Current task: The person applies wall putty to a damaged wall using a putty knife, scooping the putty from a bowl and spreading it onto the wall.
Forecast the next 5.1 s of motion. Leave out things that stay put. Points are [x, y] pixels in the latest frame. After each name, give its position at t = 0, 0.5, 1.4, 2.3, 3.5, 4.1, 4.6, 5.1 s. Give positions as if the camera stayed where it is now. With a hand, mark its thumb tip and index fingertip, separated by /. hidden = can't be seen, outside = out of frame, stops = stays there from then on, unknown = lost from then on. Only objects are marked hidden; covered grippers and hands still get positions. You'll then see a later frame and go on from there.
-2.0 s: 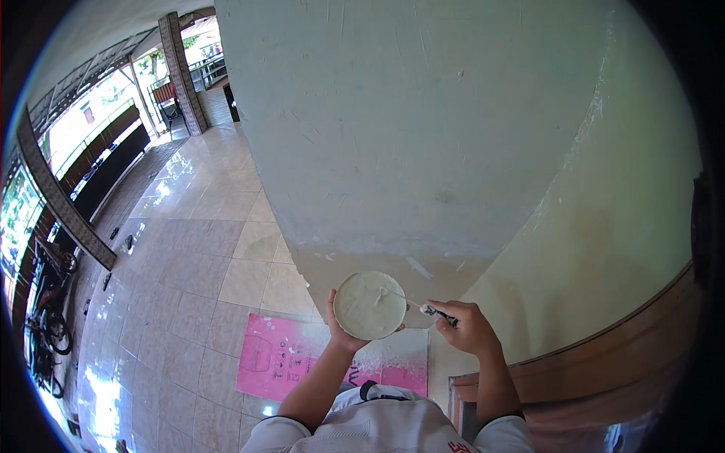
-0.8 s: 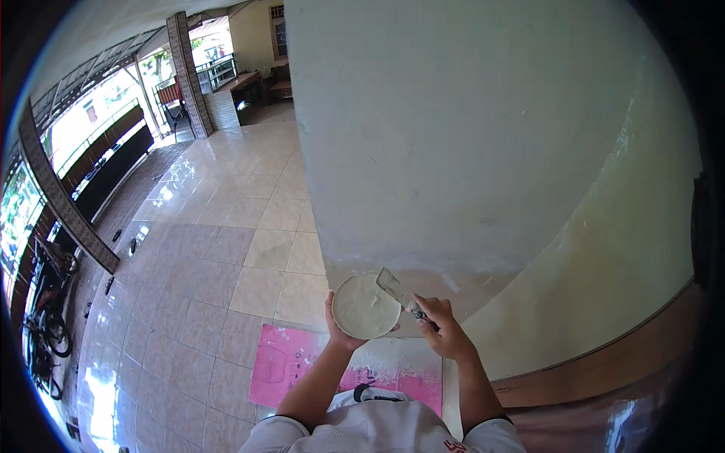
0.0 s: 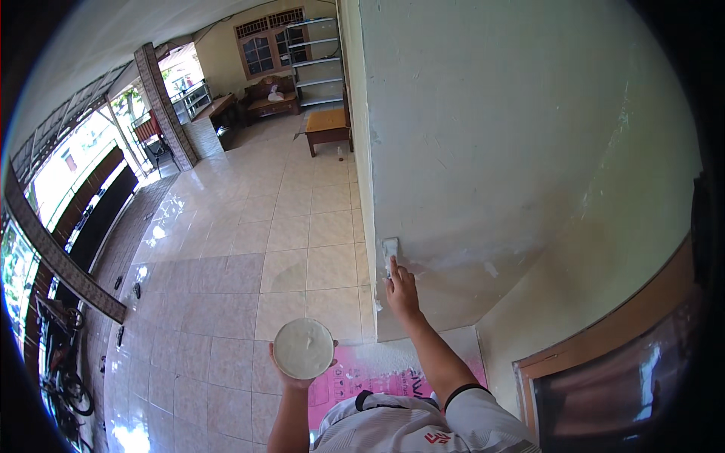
round bowl of putty: [304, 349] [306, 343] [309, 341] [311, 340] [313, 339] [323, 337] [382, 320] hidden
putty knife with dark handle: [391, 259] [395, 261] [398, 268] [403, 274] [400, 264] [413, 292] [434, 312] [458, 315]
left hand: [267, 342]/[306, 324] [266, 336]/[306, 319] [269, 335]/[310, 316] [273, 333]/[313, 314] [273, 332]/[314, 313] [284, 329]/[327, 312] [340, 311]/[383, 293] unknown
right hand: [386, 281]/[391, 257] [389, 281]/[394, 258] [392, 283]/[396, 261] [399, 290]/[402, 267] [394, 282]/[398, 261] [411, 313]/[415, 292] [455, 329]/[448, 309] [473, 333]/[467, 318]

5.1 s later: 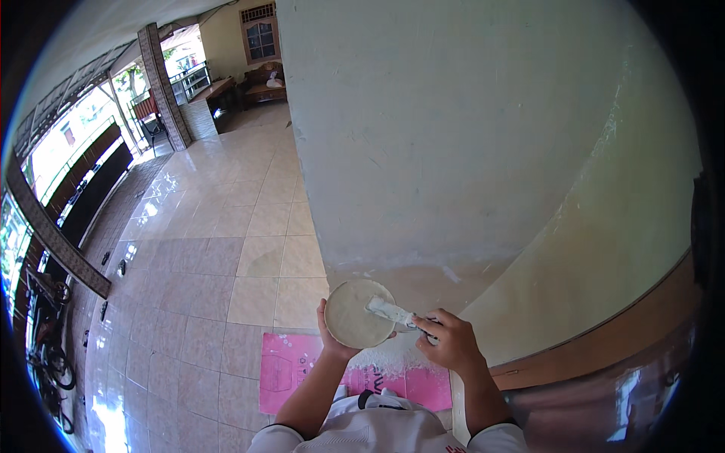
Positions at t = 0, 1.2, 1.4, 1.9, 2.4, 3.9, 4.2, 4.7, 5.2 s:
round bowl of putty: hidden [390, 314] [392, 313] [397, 310] [385, 302] [267, 313] stops
putty knife with dark handle: [404, 318] [435, 315] [436, 315] [446, 312] [444, 296] [352, 255] [349, 248] [347, 244] [356, 249]
right hand: [420, 338]/[414, 322] [450, 331]/[443, 315] [452, 328]/[444, 313] [464, 315]/[450, 311] [461, 313]/[449, 288] [345, 272]/[352, 248] [341, 272]/[349, 247] [339, 269]/[347, 245] [345, 272]/[354, 250]

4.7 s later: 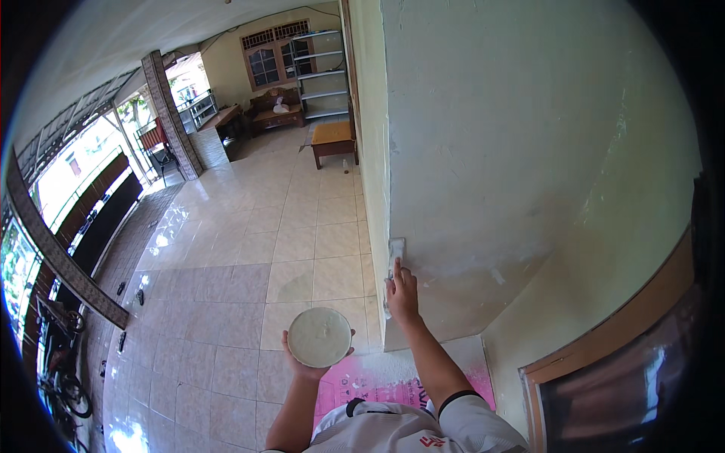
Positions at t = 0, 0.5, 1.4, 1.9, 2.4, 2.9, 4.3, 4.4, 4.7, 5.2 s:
round bowl of putty: [320, 337] [321, 337] [320, 338] [318, 338] [316, 338] [323, 335] [346, 333] [351, 332] [383, 330] [417, 324]
putty knife with dark handle: [395, 259] [404, 263] [395, 262] [406, 265] [400, 265] [410, 267] [418, 324] [420, 325] [450, 320] [470, 328]
right hand: [388, 284]/[397, 260] [394, 287]/[404, 264] [388, 287]/[396, 265] [396, 289]/[405, 266] [393, 287]/[402, 266] [402, 288]/[411, 265] [423, 339]/[419, 321] [428, 339]/[422, 321] [459, 337]/[455, 321] [482, 339]/[480, 321]

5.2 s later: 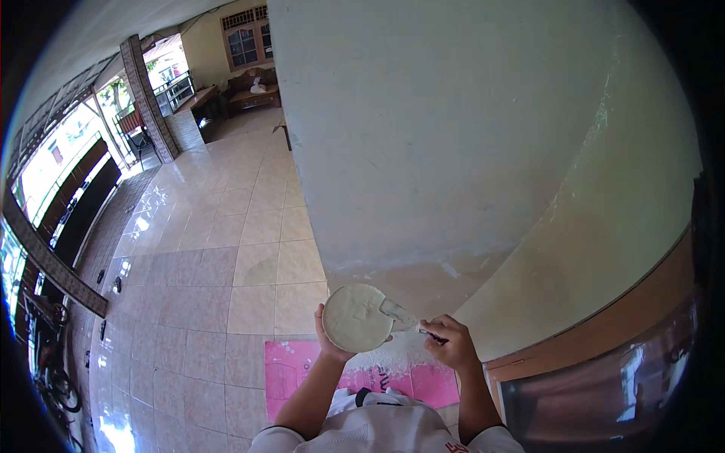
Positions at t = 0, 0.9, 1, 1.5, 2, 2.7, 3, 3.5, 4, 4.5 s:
round bowl of putty: [358, 317] [392, 307] [393, 308] [389, 306] [389, 305] [384, 303] [373, 302] [328, 312] [262, 333] [262, 331]
putty knife with dark handle: [413, 324] [444, 317] [444, 316] [442, 312] [435, 324] [439, 319] [418, 311] [379, 284] [367, 271] [370, 277]
left hand: [317, 306]/[359, 291] [353, 299]/[388, 280] [352, 300]/[387, 280] [350, 300]/[382, 280] [349, 299]/[388, 279] [341, 298]/[378, 277] [333, 294]/[369, 276] [290, 303]/[331, 286] [226, 327]/[264, 309] [227, 325]/[263, 307]
right hand: [427, 337]/[425, 318] [456, 328]/[451, 317] [456, 327]/[452, 316] [455, 325]/[450, 314] [452, 336]/[443, 323] [455, 314]/[441, 317] [429, 323]/[419, 303] [387, 304]/[382, 280] [361, 285]/[363, 266] [367, 292]/[368, 273]

